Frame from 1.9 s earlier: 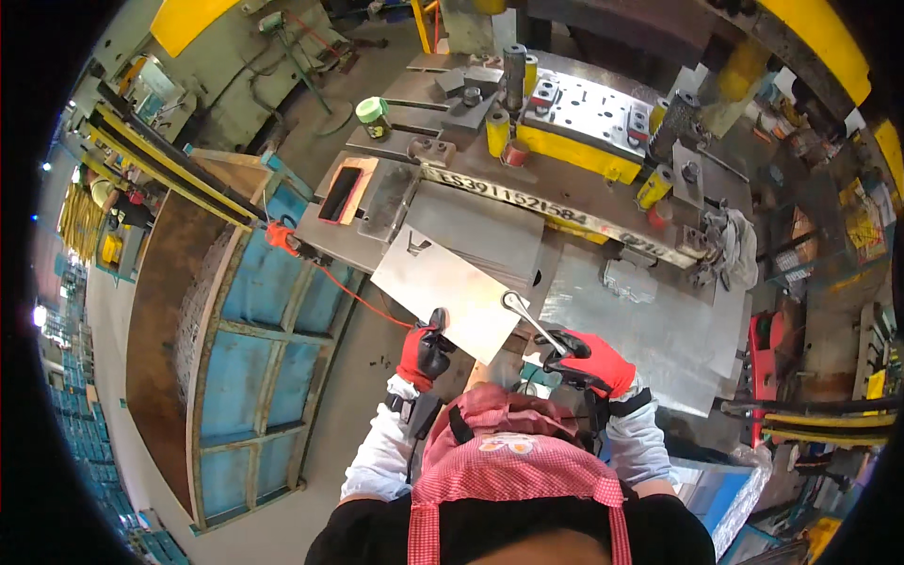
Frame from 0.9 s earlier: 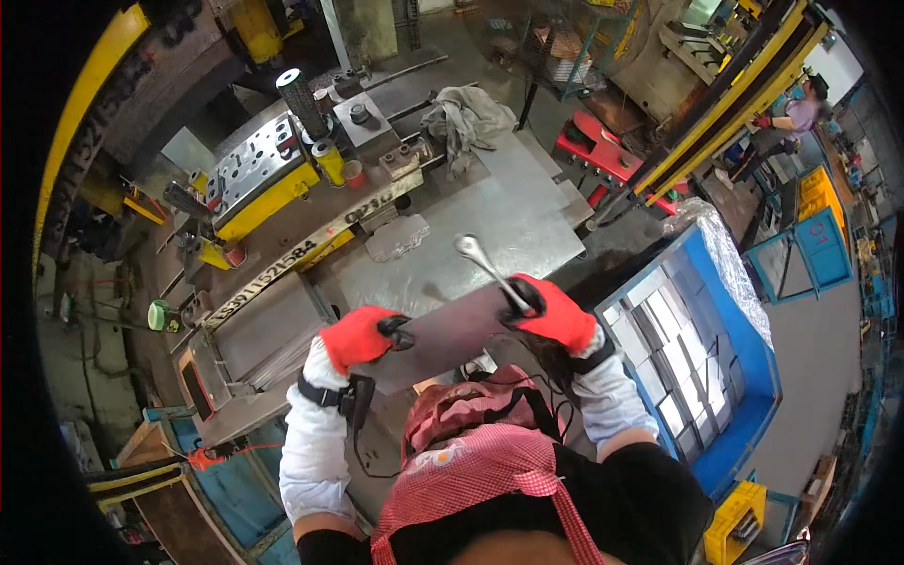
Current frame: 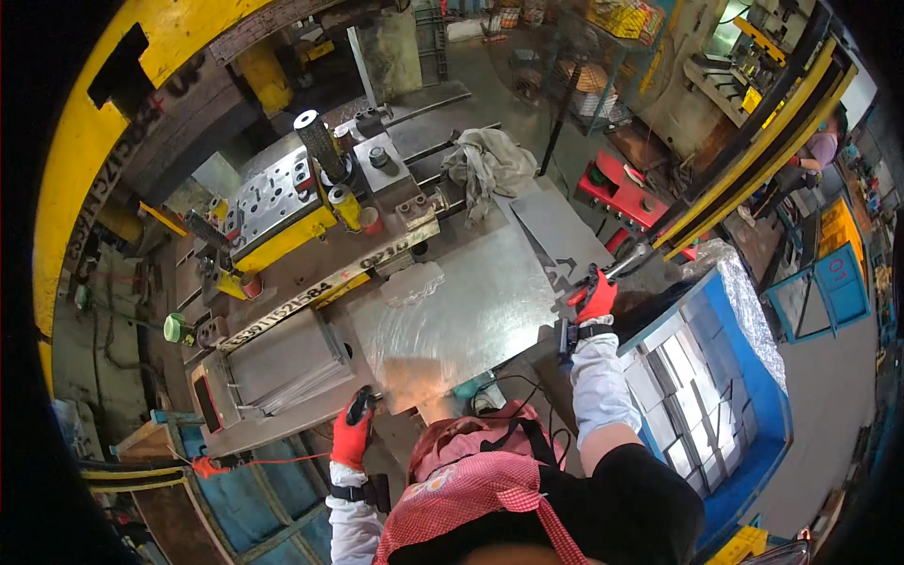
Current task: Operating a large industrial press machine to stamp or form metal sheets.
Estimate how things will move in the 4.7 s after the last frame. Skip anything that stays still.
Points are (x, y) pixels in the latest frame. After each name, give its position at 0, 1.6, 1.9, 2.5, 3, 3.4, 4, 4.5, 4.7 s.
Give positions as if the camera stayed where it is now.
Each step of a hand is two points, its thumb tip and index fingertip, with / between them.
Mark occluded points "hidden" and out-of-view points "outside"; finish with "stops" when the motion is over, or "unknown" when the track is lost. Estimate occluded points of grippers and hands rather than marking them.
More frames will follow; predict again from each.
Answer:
metal magnetic pickup wand: (610, 274) (323, 320) (337, 362) (339, 293) (321, 294) (413, 260) (527, 279) stops
metal sheet with a notch cutout: (559, 240) (539, 226) stops
rectangular metal sheet: (280, 356) (265, 368) (288, 382) (277, 241) (276, 233) (276, 239) (283, 228) stops
left hand: (370, 411)/(362, 393) (333, 422)/(337, 405) (328, 399)/(316, 387) (279, 258)/(289, 253) (275, 286)/(287, 275) (276, 280)/(289, 268) (279, 271)/(295, 259) stops
right hand: (596, 267)/(595, 273) (351, 338)/(347, 329) (380, 383)/(371, 359) (369, 333)/(357, 317) (352, 325)/(344, 325) (421, 299)/(420, 275) (514, 288)/(512, 295) stops

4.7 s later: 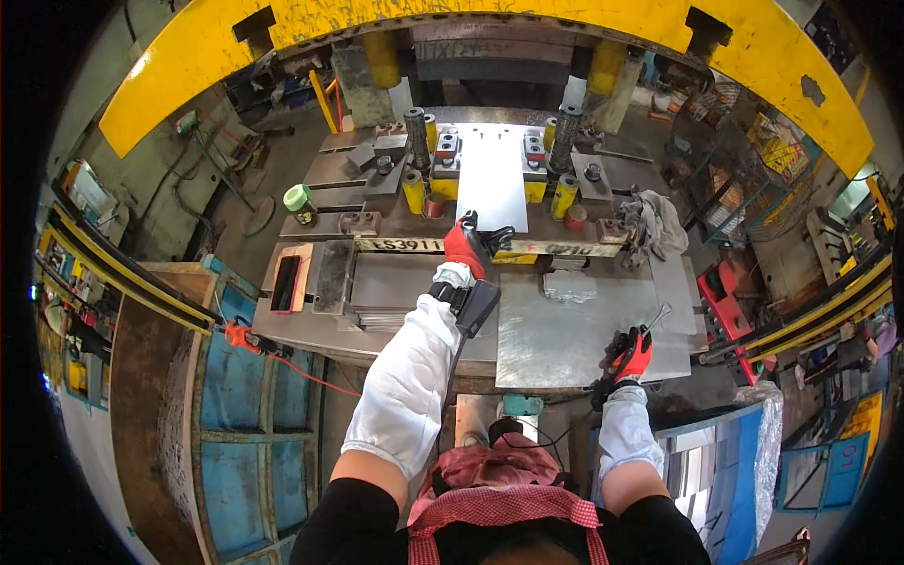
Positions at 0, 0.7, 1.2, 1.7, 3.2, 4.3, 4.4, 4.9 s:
metal magnetic pickup wand: (651, 326) (650, 325) (653, 326) (649, 325) (593, 303) (635, 327) stops
rectangular metal sheet: (493, 179) (488, 184) (494, 179) (487, 182) (490, 181) (492, 160) stops
left hand: (469, 208)/(485, 210) (472, 212)/(484, 209) (472, 212)/(481, 210) (467, 207)/(480, 209) (465, 207)/(480, 205) (403, 370)/(394, 340) stops
right hand: (635, 331)/(635, 334) (636, 330)/(634, 333) (637, 332)/(635, 334) (635, 331)/(632, 334) (593, 326)/(582, 319) (624, 335)/(620, 334) stops

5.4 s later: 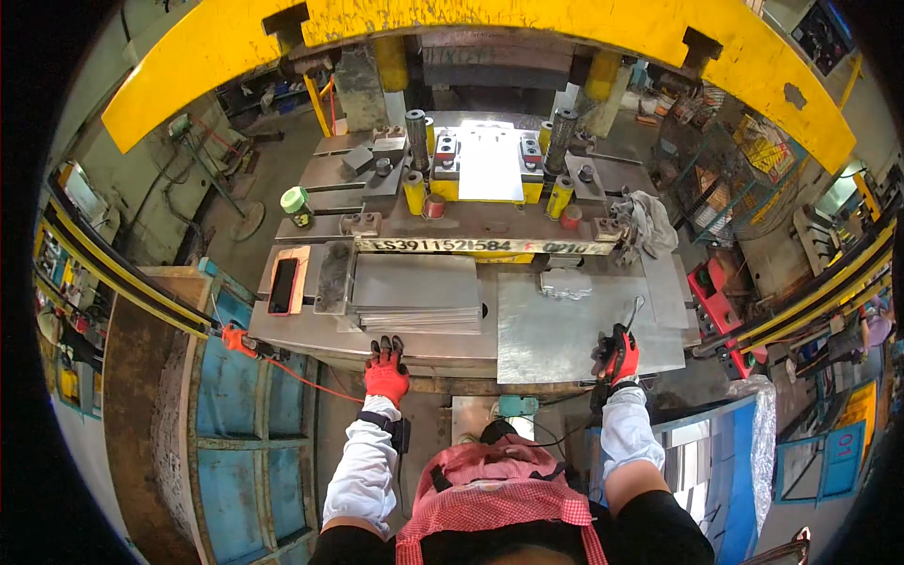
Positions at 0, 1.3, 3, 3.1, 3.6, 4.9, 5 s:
metal magnetic pickup wand: (630, 323) (630, 322) (605, 290) (585, 279) (538, 293) (631, 326) (649, 328)
rectangular metal sheet: (490, 161) (490, 161) (454, 200) (443, 250) (498, 303) (490, 182) (485, 184)
left hand: (404, 371)/(396, 348) (402, 370)/(395, 348) (424, 233)/(417, 215) (394, 238)/(386, 218) (425, 241)/(447, 230) (478, 221)/(498, 220) (475, 219)/(495, 217)
right hand: (620, 328)/(617, 334) (617, 332)/(614, 332) (604, 327)/(599, 307) (595, 324)/(593, 289) (566, 337)/(551, 295) (621, 324)/(632, 309) (632, 339)/(642, 329)

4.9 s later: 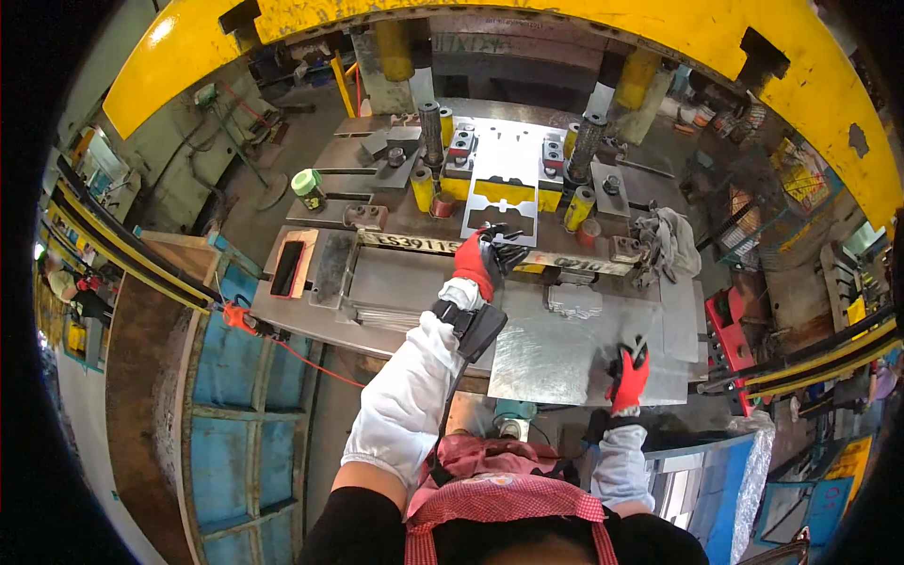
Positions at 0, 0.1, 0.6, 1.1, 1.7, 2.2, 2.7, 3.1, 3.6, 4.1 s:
metal magnetic pickup wand: (636, 353) (655, 356) (657, 362) (658, 360) (662, 364) (653, 359) (659, 364) (650, 359) (533, 181) (591, 337)
rectangular metal sheet: (503, 184) (499, 185) (503, 180) (500, 180) (513, 181) (510, 180) (506, 178) (491, 177) (499, 208) (280, 384)
small stamped metal piece: hidden hidden hidden hidden hidden hidden hidden hidden (509, 157) (566, 300)
left hand: (485, 225)/(507, 226) (482, 223)/(504, 223) (485, 221)/(504, 220) (485, 221)/(501, 219) (500, 225)/(515, 222) (498, 235)/(506, 224) (480, 216)/(498, 220) (477, 219)/(491, 220) (485, 259)/(495, 249) (267, 442)/(274, 429)
right hand: (625, 350)/(640, 335) (635, 366)/(647, 356) (642, 366)/(642, 366) (644, 363)/(645, 360) (651, 366)/(648, 366) (642, 362)/(644, 358) (644, 363)/(645, 360) (640, 361)/(644, 355) (531, 202)/(530, 211) (595, 370)/(588, 350)

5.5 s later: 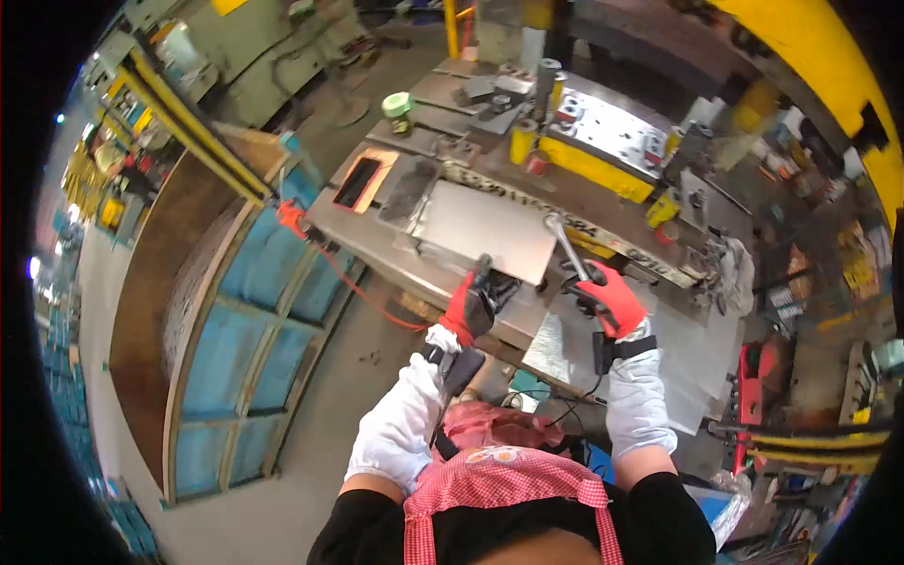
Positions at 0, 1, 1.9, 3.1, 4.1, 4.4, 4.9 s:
metal magnetic pickup wand: (569, 251) (624, 250) (680, 376) (680, 375) (679, 374) (681, 373) (659, 246)
rectangular metal sheet: (487, 230) (621, 159) (601, 160) (604, 161) (604, 161) (603, 163) (595, 160)
left hand: (478, 264)/(495, 269) (560, 163)/(574, 167) (566, 186)/(578, 189) (566, 181)/(577, 186) (566, 179)/(579, 184) (566, 180)/(578, 186) (559, 184)/(571, 187)
right hand: (579, 285)/(576, 272) (615, 283)/(609, 276) (669, 372)/(668, 369) (668, 371)/(662, 372) (666, 370)/(667, 368) (667, 371)/(658, 372) (651, 281)/(654, 258)

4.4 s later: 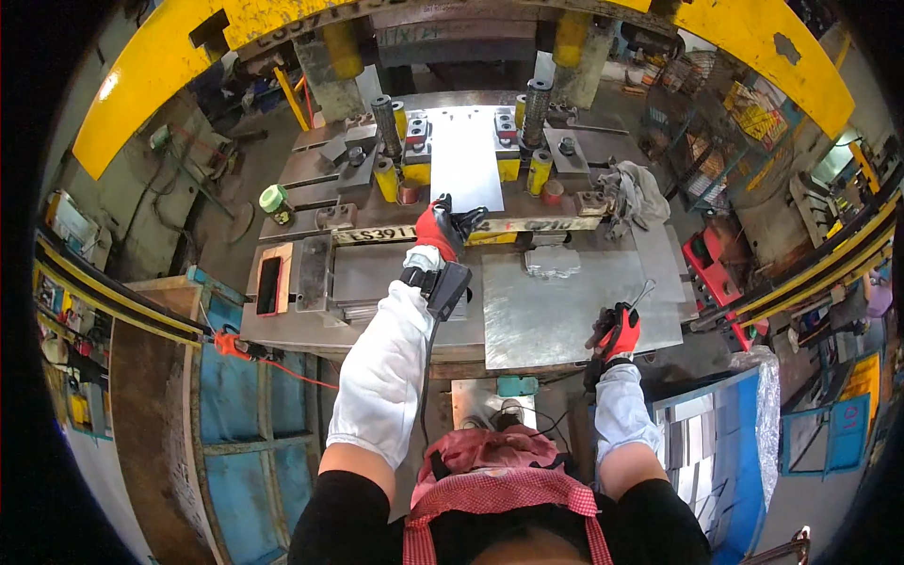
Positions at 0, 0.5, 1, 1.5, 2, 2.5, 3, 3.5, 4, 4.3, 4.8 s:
metal magnetic pickup wand: (636, 301) (549, 206) (518, 137) (581, 282) (624, 300) stops
rectangular metal sheet: (465, 162) (456, 164) (459, 173) (466, 163) (473, 144) (462, 141) stops
small stamped metal piece: hidden hidden (475, 111) (550, 261) stops
left hand: (441, 193)/(455, 193) (437, 200)/(449, 198) (434, 201)/(446, 195) (438, 191)/(450, 189) (433, 170)/(444, 169) (390, 341)/(376, 324) (387, 361)/(374, 340) stops
right hand: (622, 306)/(614, 312) (556, 240)/(550, 219) (531, 168)/(520, 167) (585, 300)/(574, 296) (612, 317)/(604, 312) (620, 314)/(614, 315) stops

